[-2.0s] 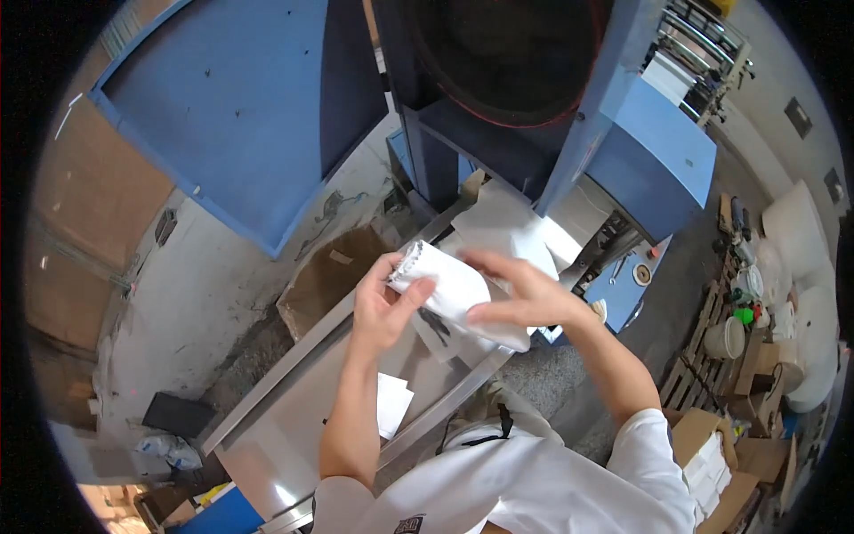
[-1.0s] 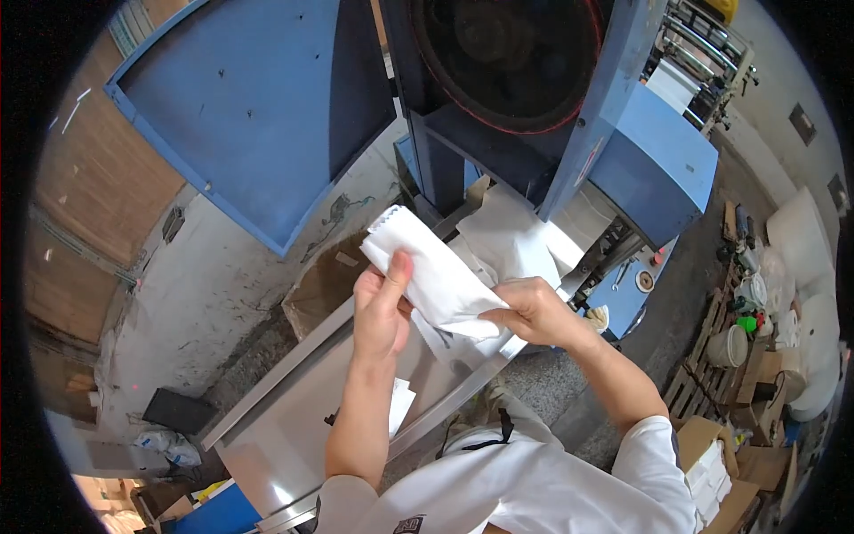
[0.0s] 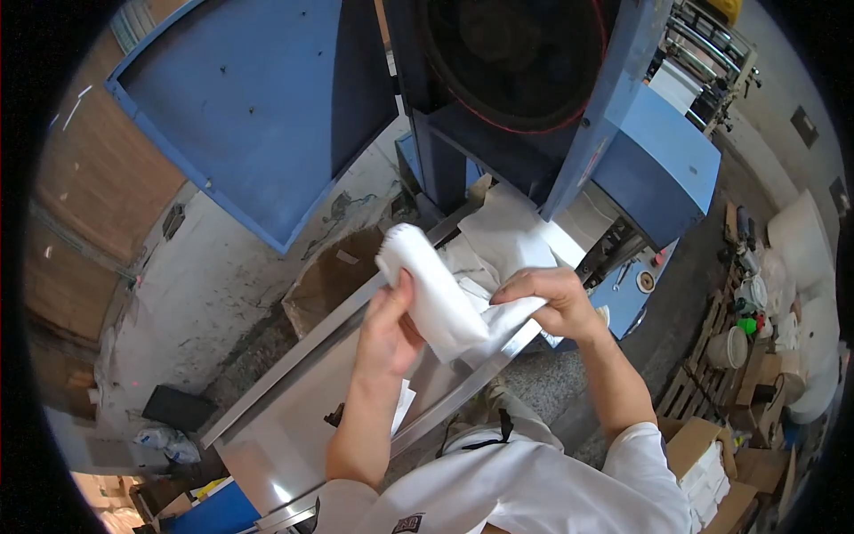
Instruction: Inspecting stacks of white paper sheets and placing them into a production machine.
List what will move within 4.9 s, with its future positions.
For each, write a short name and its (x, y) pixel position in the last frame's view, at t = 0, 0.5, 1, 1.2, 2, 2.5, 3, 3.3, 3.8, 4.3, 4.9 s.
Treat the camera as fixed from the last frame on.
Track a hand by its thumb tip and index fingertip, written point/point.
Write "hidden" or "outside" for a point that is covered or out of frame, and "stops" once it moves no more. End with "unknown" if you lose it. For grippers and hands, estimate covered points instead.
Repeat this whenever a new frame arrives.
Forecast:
rolled white paper bundle: (438, 294) (476, 298) (480, 307) (487, 300) (511, 276) (537, 235) (507, 220) (519, 256) (520, 250) (518, 160) (563, 173)
left hand: (399, 272)/(426, 261) (461, 296)/(469, 280) (488, 321)/(478, 294) (485, 323)/(468, 288) (498, 277)/(476, 245) (527, 270)/(506, 220) (512, 241)/(503, 228) (529, 272)/(526, 261) (519, 263)/(520, 239) (524, 192)/(497, 156) (552, 197)/(542, 167)
right hand: (515, 305)/(505, 301) (495, 286)/(497, 268) (487, 312)/(486, 278) (501, 292)/(505, 269) (536, 272)/(529, 262) (554, 233)/(552, 215) (532, 250)/(548, 198) (540, 228)/(530, 246) (542, 258)/(541, 262) (592, 223)/(605, 218) (563, 173)/(548, 121)

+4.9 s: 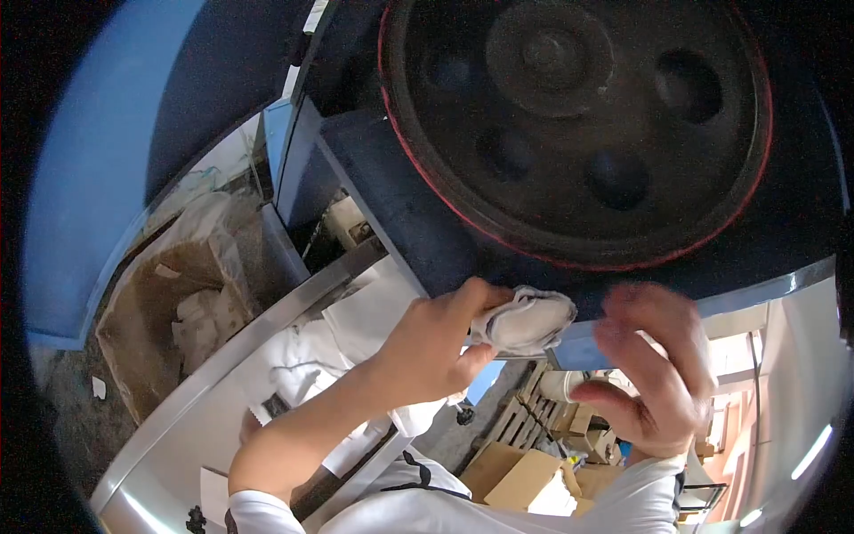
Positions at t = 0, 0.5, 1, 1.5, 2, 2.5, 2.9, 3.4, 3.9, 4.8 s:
rolled white paper bundle: (524, 320) (566, 318) (577, 313) (533, 320) (523, 328) (525, 324) (526, 321) (566, 327) (555, 326) (546, 326)
left hand: (493, 344)/(497, 301) (529, 360)/(526, 285) (531, 350)/(539, 296) (492, 355)/(528, 304) (502, 356)/(539, 302) (507, 344)/(545, 301) (497, 354)/(540, 294) (520, 349)/(549, 300) (517, 343)/(530, 311) (493, 333)/(506, 317)
right hand: (572, 395)/(606, 329) (605, 347)/(598, 305) (604, 341)/(593, 302) (512, 389)/(514, 345) (510, 382)/(521, 341) (514, 366)/(513, 311) (571, 378)/(563, 321) (559, 371)/(550, 325) (560, 356)/(556, 316) (541, 356)/(550, 328)

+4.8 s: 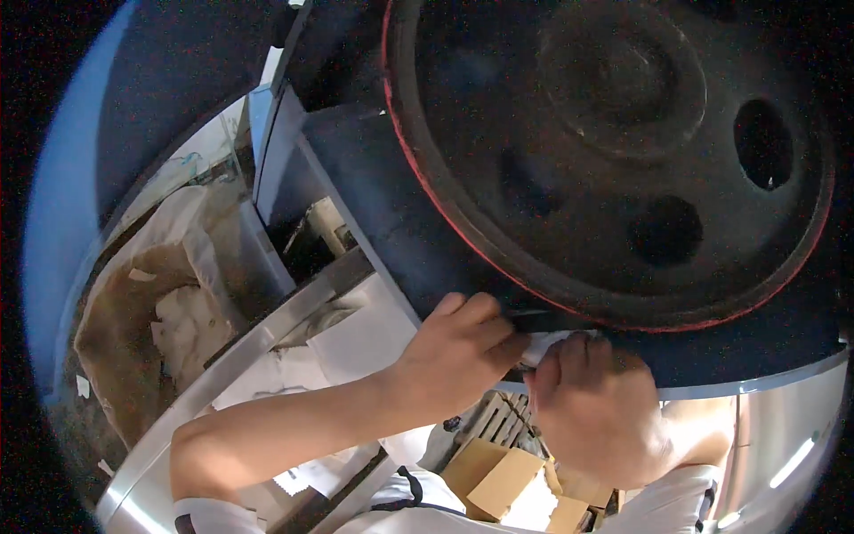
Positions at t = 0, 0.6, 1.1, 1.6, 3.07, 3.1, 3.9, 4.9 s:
rolled white paper bundle: (550, 347) (544, 344) (542, 343) (523, 346) (554, 338) (556, 339) (518, 349) (518, 349)
small folded white paper wad: (305, 428) (305, 428) (305, 428) (305, 428) (305, 428) (305, 428) (305, 428) (323, 430)
left hand: (501, 368)/(516, 349) (481, 360)/(494, 339) (471, 373)/(493, 354) (410, 333)/(427, 316) (532, 352)/(524, 301) (527, 356)/(523, 302) (346, 456)/(343, 446) (319, 435)/(295, 418)
right hand: (556, 397)/(568, 367) (535, 409)/(572, 363) (532, 409)/(570, 366) (526, 399)/(556, 366) (494, 531)/(471, 515) (491, 531)/(469, 515) (452, 472)/(445, 471) (397, 496)/(389, 490)

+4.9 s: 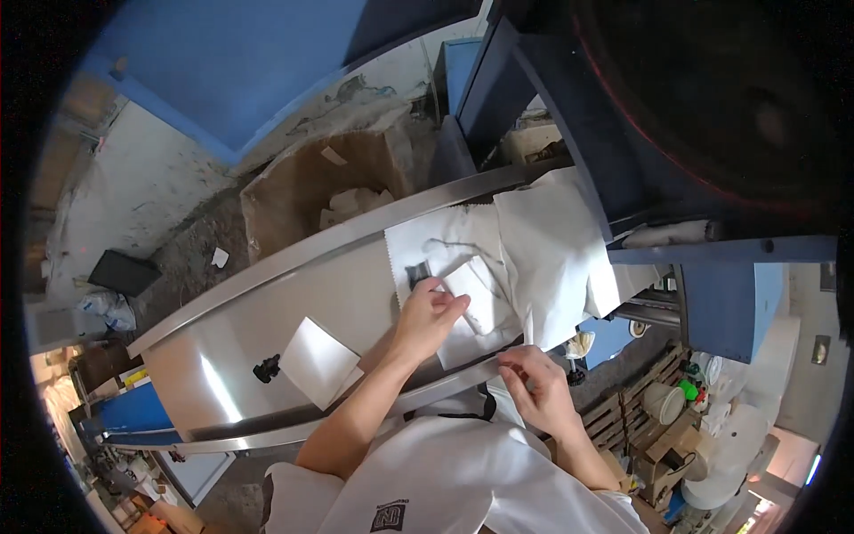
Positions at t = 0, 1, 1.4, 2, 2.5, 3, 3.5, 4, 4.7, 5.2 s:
small folded white paper wad: (475, 294) (410, 299) (400, 303) (381, 302) (372, 301) (376, 301) (416, 249) (433, 237) (451, 236) (489, 265)
stained white sheet with serrated edges: (451, 264) (451, 264) (445, 276) (420, 304) (456, 285) (469, 286) (493, 298) (505, 280) (523, 288) (525, 288)
left hand: (468, 300)/(450, 286) (395, 292)/(405, 272) (382, 297)/(396, 274) (371, 297)/(376, 286) (365, 294)/(371, 281) (365, 292)/(376, 274) (389, 241)/(421, 228) (414, 229)/(439, 211) (442, 236)/(453, 211) (493, 297)/(501, 253)
right hand: (514, 371)/(510, 360) (482, 280)/(508, 245) (475, 273)/(491, 267) (453, 298)/(459, 290) (500, 266)/(509, 257) (506, 267)/(511, 255) (552, 304)/(555, 267) (561, 287)/(564, 253) (649, 274)/(584, 239) (565, 267)/(550, 245)

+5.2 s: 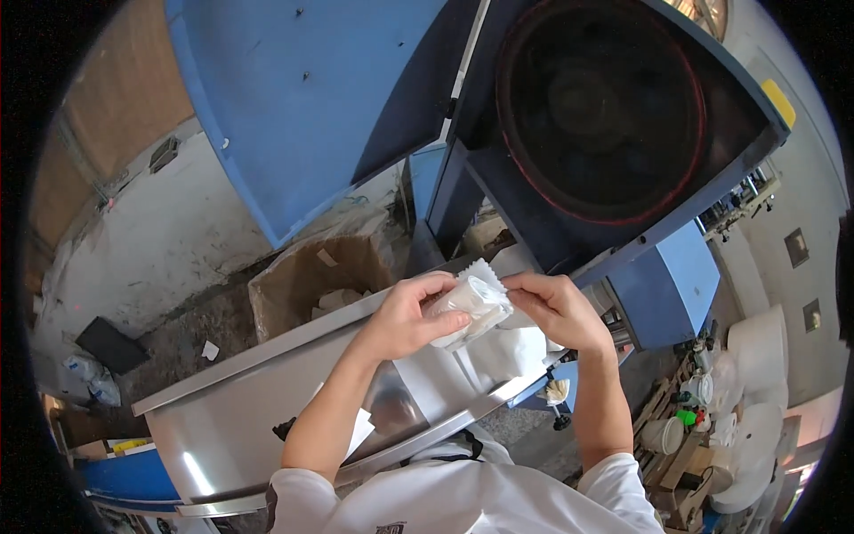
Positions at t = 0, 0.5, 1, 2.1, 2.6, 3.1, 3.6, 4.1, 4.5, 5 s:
small folded white paper wad: (467, 307) (455, 321) (451, 318) (480, 300) hidden hidden hidden hidden hidden hidden
stained white sheet with serrated edges: (491, 311) (505, 294) (503, 293) (497, 328) (478, 294) (473, 301) (461, 309) (473, 310) (488, 310) (480, 305)
left hand: (473, 320)/(473, 297) (457, 326)/(458, 307) (455, 326)/(453, 308) (481, 333)/(489, 265) (468, 314)/(460, 282) (467, 314)/(464, 292) (461, 309)/(461, 285) (480, 333)/(473, 298) (484, 319)/(480, 295) (477, 326)/(494, 288)
right hand: (515, 297)/(504, 287) (543, 275)/(534, 267) (546, 277)/(538, 268) (500, 335)/(505, 278) (501, 322)/(512, 282) (495, 318)/(503, 284) (502, 320)/(503, 287) (501, 326)/(496, 299) (508, 331)/(507, 302) (521, 313)/(509, 284)

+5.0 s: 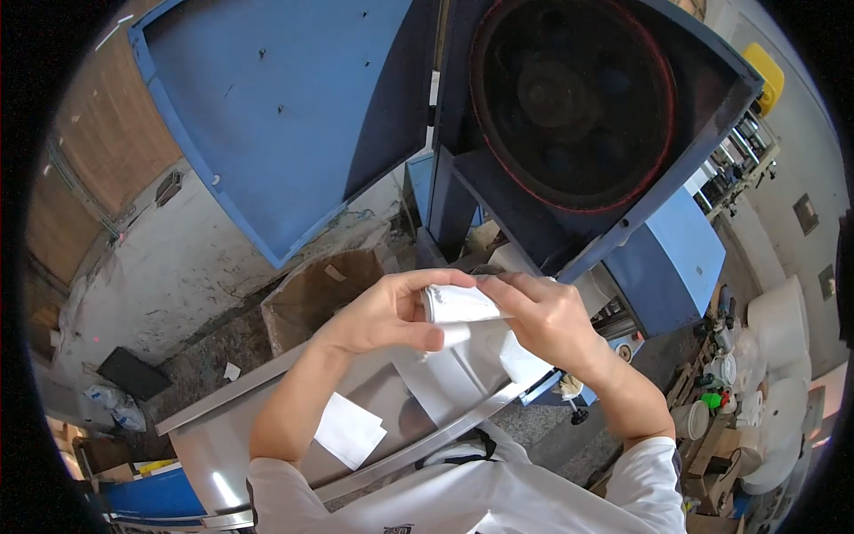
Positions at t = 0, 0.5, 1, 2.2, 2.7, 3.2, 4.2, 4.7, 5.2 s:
stained white sheet with serrated edges: (466, 306) (446, 303) (428, 313) (458, 286) (448, 263) (416, 271) (423, 280) (471, 300) (473, 290)
left hand: (461, 326)/(477, 288) (425, 310)/(424, 291) (431, 334)/(430, 284) (454, 295)/(447, 280) (466, 280)/(466, 287) (374, 244)/(382, 241) (387, 256)/(415, 252) (477, 306)/(481, 289) (477, 298)/(453, 261)
right hand: (509, 310)/(492, 282) (540, 300)/(525, 282) (460, 349)/(458, 280) (470, 324)/(472, 272) (473, 295)/(480, 266) (516, 304)/(516, 282) (484, 322)/(487, 314) (496, 299)/(491, 291) (479, 315)/(479, 284)

